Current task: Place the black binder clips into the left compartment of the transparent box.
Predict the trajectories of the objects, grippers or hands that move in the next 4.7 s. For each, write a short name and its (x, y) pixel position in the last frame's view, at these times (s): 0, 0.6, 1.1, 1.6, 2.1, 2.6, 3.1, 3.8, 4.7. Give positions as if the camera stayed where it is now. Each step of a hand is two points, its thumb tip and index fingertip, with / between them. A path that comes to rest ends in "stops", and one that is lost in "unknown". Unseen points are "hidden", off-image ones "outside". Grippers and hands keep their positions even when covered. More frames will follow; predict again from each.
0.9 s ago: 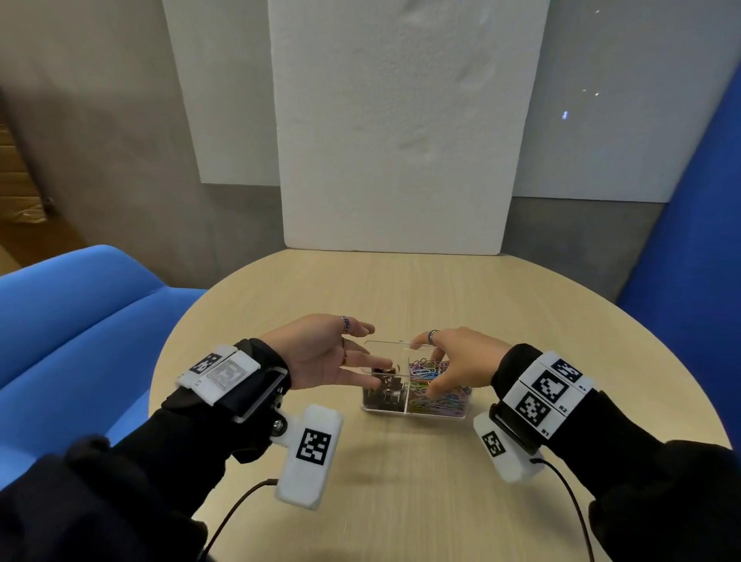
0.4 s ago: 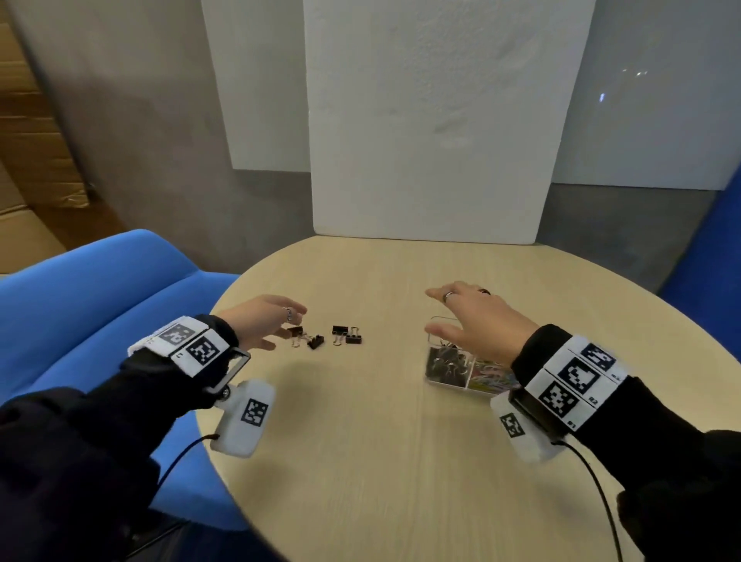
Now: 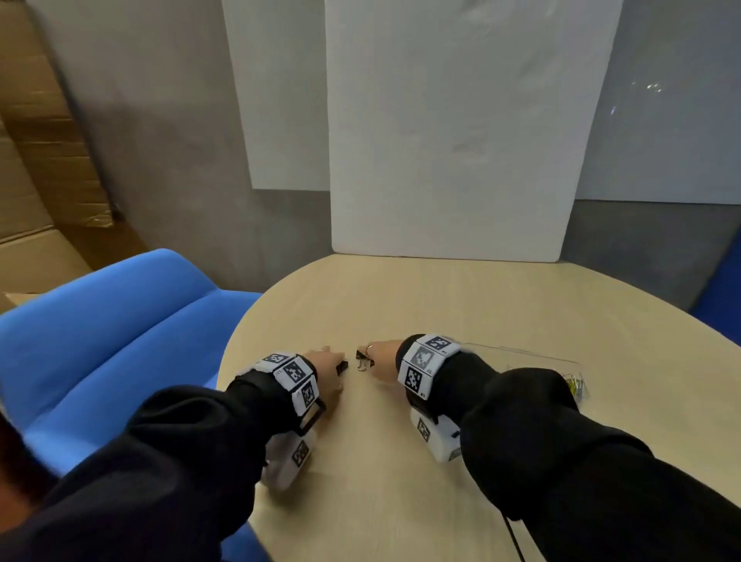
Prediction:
black binder clip: (330, 388) (353, 474) (356, 557) (356, 557) (356, 557) (284, 548) (293, 420) (299, 439) hidden
black binder clip: (342, 367) (349, 432) (354, 434) (317, 415) (305, 432) (223, 406) (292, 432) (297, 434) (318, 439)
black binder clip: (362, 358) (397, 439) (401, 446) (401, 446) (401, 446) (401, 446) (401, 446) (400, 444) (338, 428)
black binder clip: (395, 392) (420, 437) (425, 442) (436, 447) (325, 423) (245, 390) (316, 417) (321, 423) hidden
left hand: (339, 377)/(337, 353) (338, 449)/(374, 414) (366, 448)/(360, 429) (336, 401)/(354, 393) (318, 378)/(356, 396) (229, 369)/(266, 364) (296, 398)/(331, 394) (305, 397)/(337, 392) (326, 399)/(360, 403)
right hand: (375, 367)/(371, 354) (416, 461)/(387, 425) (420, 454)/(415, 440) (434, 455)/(431, 446) (324, 405)/(330, 373) (304, 546)/(284, 506) (310, 399)/(312, 373) (395, 471)/(377, 434) (349, 416)/(339, 395)

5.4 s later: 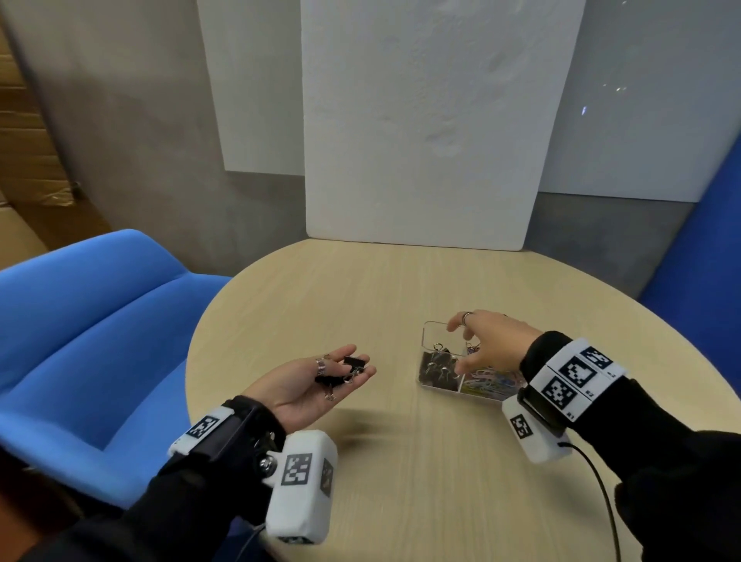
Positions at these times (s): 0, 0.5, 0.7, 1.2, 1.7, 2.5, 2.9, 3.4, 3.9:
transparent compartment box: (469, 365) (454, 388) stops
left hand: (350, 372)/(366, 352) (423, 351)/(445, 339) (420, 353)/(439, 352) (427, 352)/(433, 347) (436, 336)/(444, 339) (446, 354)/(439, 333) (415, 322)/(447, 319) (441, 357)/(434, 337) (434, 348)/(426, 346)
right hand: (449, 372)/(445, 327) (455, 401)/(441, 338) (455, 401)/(446, 346) stops

